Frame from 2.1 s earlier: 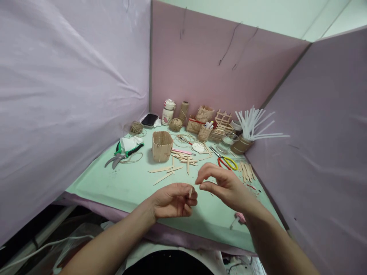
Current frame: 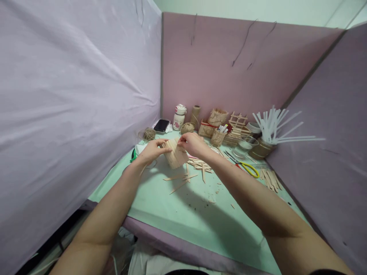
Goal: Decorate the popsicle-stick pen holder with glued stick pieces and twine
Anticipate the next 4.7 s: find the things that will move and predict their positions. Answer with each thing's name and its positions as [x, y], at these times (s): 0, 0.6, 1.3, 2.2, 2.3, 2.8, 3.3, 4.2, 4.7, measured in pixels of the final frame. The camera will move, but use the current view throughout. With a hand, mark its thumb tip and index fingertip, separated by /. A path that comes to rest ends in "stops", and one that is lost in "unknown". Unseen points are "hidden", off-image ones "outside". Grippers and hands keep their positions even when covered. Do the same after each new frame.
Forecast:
right hand: [181, 143]/[179, 146] [172, 142]/[172, 144] [172, 143]/[172, 145] [173, 141]/[176, 133] [172, 143]/[175, 134] [172, 144]/[174, 135] [175, 144]/[177, 134] stops

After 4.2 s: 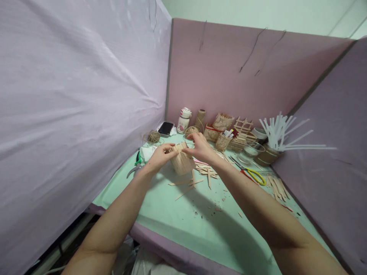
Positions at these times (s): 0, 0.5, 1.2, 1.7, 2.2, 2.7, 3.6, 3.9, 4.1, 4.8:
left hand: [179, 151]/[174, 156] [180, 152]/[175, 156] [178, 151]/[174, 156] [179, 152]/[173, 157] [180, 151]/[174, 156] [180, 158]/[178, 159] [227, 184]/[227, 185] [224, 194]/[226, 194] [229, 196]/[227, 197] [252, 211]/[243, 206]
right hand: [184, 149]/[187, 139] [184, 150]/[187, 141] [183, 149]/[187, 140] [182, 150]/[185, 142] [183, 148]/[188, 139] [231, 162]/[232, 155] [298, 220]/[295, 225] [310, 249]/[310, 248] [297, 239]/[295, 240] [253, 213]/[247, 213]

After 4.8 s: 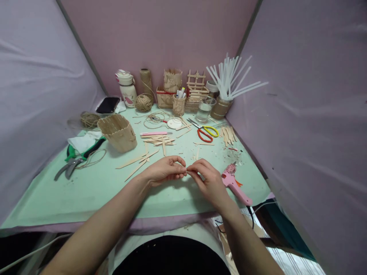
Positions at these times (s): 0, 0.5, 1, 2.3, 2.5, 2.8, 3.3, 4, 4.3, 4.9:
short wooden stick piece: [186, 170] [188, 165] [177, 163] [173, 159] [172, 159] [173, 160] stops
short wooden stick piece: hidden hidden hidden hidden hidden [184, 154] [177, 159] [180, 161] [183, 172] [184, 176]
left hand: [188, 169]/[185, 166] [190, 164]/[189, 165] [179, 158]/[178, 161] [174, 156]/[174, 159] [174, 156]/[174, 159] [175, 157]/[174, 160] stops
right hand: [190, 170]/[186, 173] [190, 165]/[191, 169] [212, 160]/[211, 162] [195, 157]/[192, 159] [197, 157]/[193, 159] [186, 154]/[184, 155] [176, 159]/[176, 158] [182, 161]/[180, 162] [188, 171]/[183, 173] [227, 188]/[235, 183]

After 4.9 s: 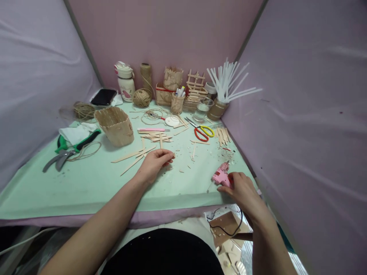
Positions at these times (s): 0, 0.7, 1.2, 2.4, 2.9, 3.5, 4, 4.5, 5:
pink hot glue gun: [222, 177] [205, 169] [202, 169] [202, 171] [224, 169] [217, 173] stops
short wooden stick piece: [174, 157] [175, 155] [176, 157] [175, 157] [170, 150] [170, 150] [171, 151] [173, 154] [173, 154]
short wooden stick piece: [182, 172] [182, 172] [182, 172] [182, 172] [182, 172] [180, 173] [180, 168] [176, 156] [176, 156]
left hand: [176, 153]/[174, 156] [177, 155]/[175, 156] [177, 157]/[175, 158] [176, 156]/[175, 158] [170, 149]/[169, 150] [170, 149]/[169, 151] [171, 150]/[170, 152] [174, 154]/[173, 156] [174, 154]/[173, 157]
right hand: [220, 185]/[228, 180] [207, 174]/[197, 178] [205, 172]/[197, 180] [204, 174]/[199, 183] [224, 171]/[225, 172] [183, 172]/[183, 174] [183, 166]/[182, 170] [179, 153]/[179, 157] [178, 154]/[178, 158]

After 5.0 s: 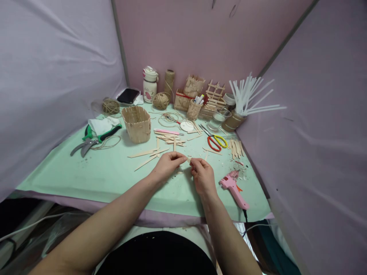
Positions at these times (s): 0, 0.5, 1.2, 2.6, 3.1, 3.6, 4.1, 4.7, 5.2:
right hand: [192, 158]/[191, 163] [191, 159]/[190, 163] [190, 159]/[190, 164] [189, 161]/[190, 165] [188, 160]/[188, 163] [189, 163]/[188, 166] [188, 163]/[187, 166] [186, 165]/[185, 161] [191, 164]/[194, 160]

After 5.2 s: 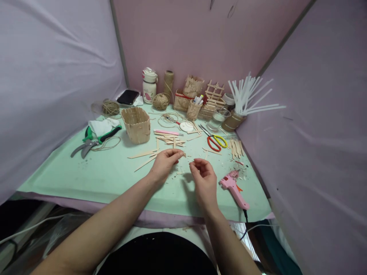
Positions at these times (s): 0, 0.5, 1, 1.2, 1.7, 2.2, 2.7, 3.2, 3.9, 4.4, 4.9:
short wooden stick piece: [185, 155] [186, 157] [187, 156] [188, 156] [185, 157] [188, 161] [188, 161] [188, 161] [188, 161] [188, 160] [171, 184]
short wooden stick piece: [186, 156] [187, 157] [189, 157] [190, 157] [187, 157] [190, 162] [189, 162] [190, 162] [190, 162] [189, 160] [172, 186]
left hand: [185, 153]/[184, 154] [187, 155]/[186, 157] [186, 154]/[185, 149] [178, 150]/[169, 139] [185, 156]/[177, 144] [188, 160]/[181, 148] [188, 160]/[180, 150] [188, 160]/[179, 152] [188, 159]/[182, 150] [186, 157]/[182, 148] [161, 191]/[161, 197]
right hand: [191, 165]/[194, 161] [189, 158]/[195, 157] [191, 156]/[199, 156] [192, 156]/[199, 156] [189, 158]/[197, 157] [192, 160]/[200, 157] [191, 161]/[199, 158] [192, 161]/[200, 158] [192, 161]/[201, 159] [201, 165]/[206, 162] [227, 191]/[236, 187]

